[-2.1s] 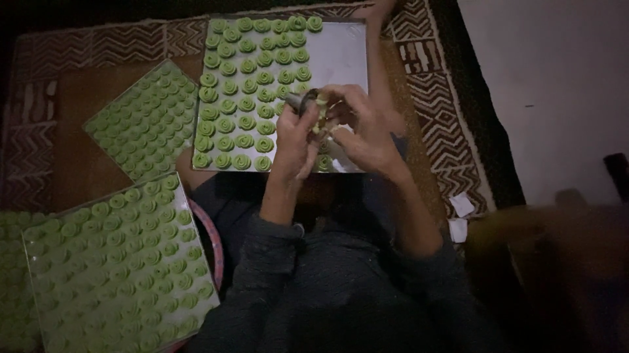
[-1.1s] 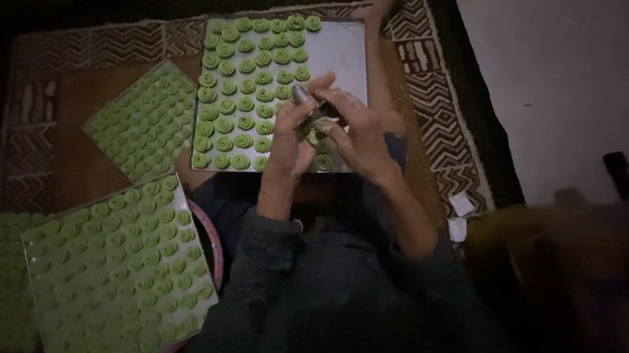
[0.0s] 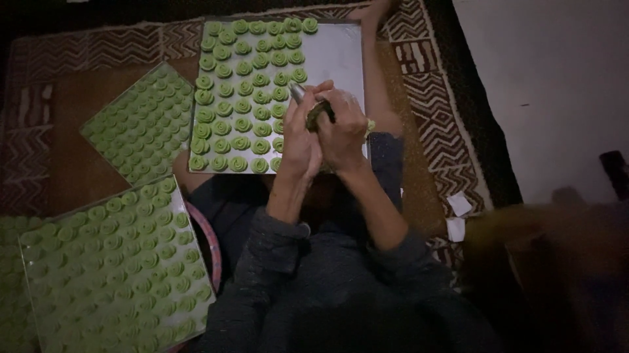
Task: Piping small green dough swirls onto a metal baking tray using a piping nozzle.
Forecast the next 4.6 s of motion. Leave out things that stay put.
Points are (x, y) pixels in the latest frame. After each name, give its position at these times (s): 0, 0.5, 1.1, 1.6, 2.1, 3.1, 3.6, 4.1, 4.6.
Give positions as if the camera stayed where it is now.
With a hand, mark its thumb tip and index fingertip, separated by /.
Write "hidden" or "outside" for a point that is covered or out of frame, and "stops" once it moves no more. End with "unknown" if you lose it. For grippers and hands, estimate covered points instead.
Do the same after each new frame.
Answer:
metal piping nozzle: (307, 102) (307, 101) (309, 99) (331, 93) (353, 100) (360, 106) (341, 135) (343, 136) (374, 122)
green dough swirl: hidden (288, 80) (292, 89) (304, 85) (327, 100) (323, 94) (324, 104) (327, 110) (315, 128)
left hand: (307, 95)/(316, 92) (305, 96)/(314, 90) (307, 95)/(316, 89) (322, 102)/(338, 90) (323, 94)/(332, 78) (309, 86)/(312, 80) (310, 91)/(311, 91) (320, 104)/(330, 88) (313, 126)/(318, 118)
right hand: (322, 101)/(318, 97) (313, 92)/(316, 98) (313, 89)/(320, 96) (337, 91)/(344, 88) (349, 99)/(354, 90) (356, 98)/(359, 71) (340, 135)/(337, 94) (324, 135)/(335, 80) (360, 120)/(366, 84)

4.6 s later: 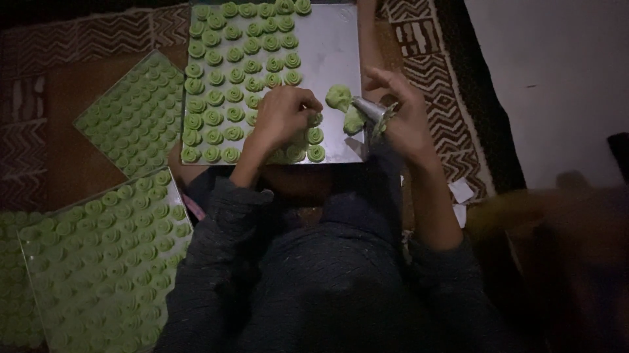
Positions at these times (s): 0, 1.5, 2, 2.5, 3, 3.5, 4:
metal piping nozzle: (372, 111) (310, 93) (296, 85) (279, 73) (284, 83) (300, 82) (302, 82)
green dough lump: (338, 97) hidden (330, 90) (339, 98) (338, 79) (309, 94) (314, 98)
left hand: (312, 116)/(316, 108) (320, 91)/(324, 85) (320, 101)/(308, 70) (304, 80)/(301, 62) (257, 71)/(293, 61) (299, 80)/(305, 54) (302, 75)/(313, 70)
right hand: (359, 108)/(364, 71) (324, 102)/(322, 78) (337, 93)/(341, 88) (342, 81)/(323, 53) (331, 86)/(342, 46) (308, 92)/(319, 47) (313, 84)/(311, 63)

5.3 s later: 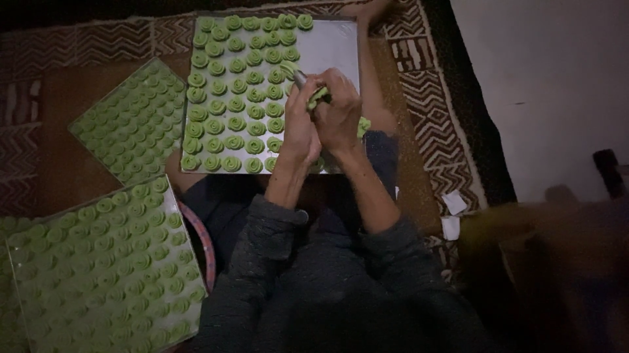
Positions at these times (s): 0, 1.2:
metal piping nozzle: (307, 86) (349, 85)
green dough lump: (318, 97) (365, 90)
left hand: (308, 82)/(313, 76) (295, 89)/(297, 78)
right hand: (311, 78)/(316, 89) (333, 81)/(351, 74)

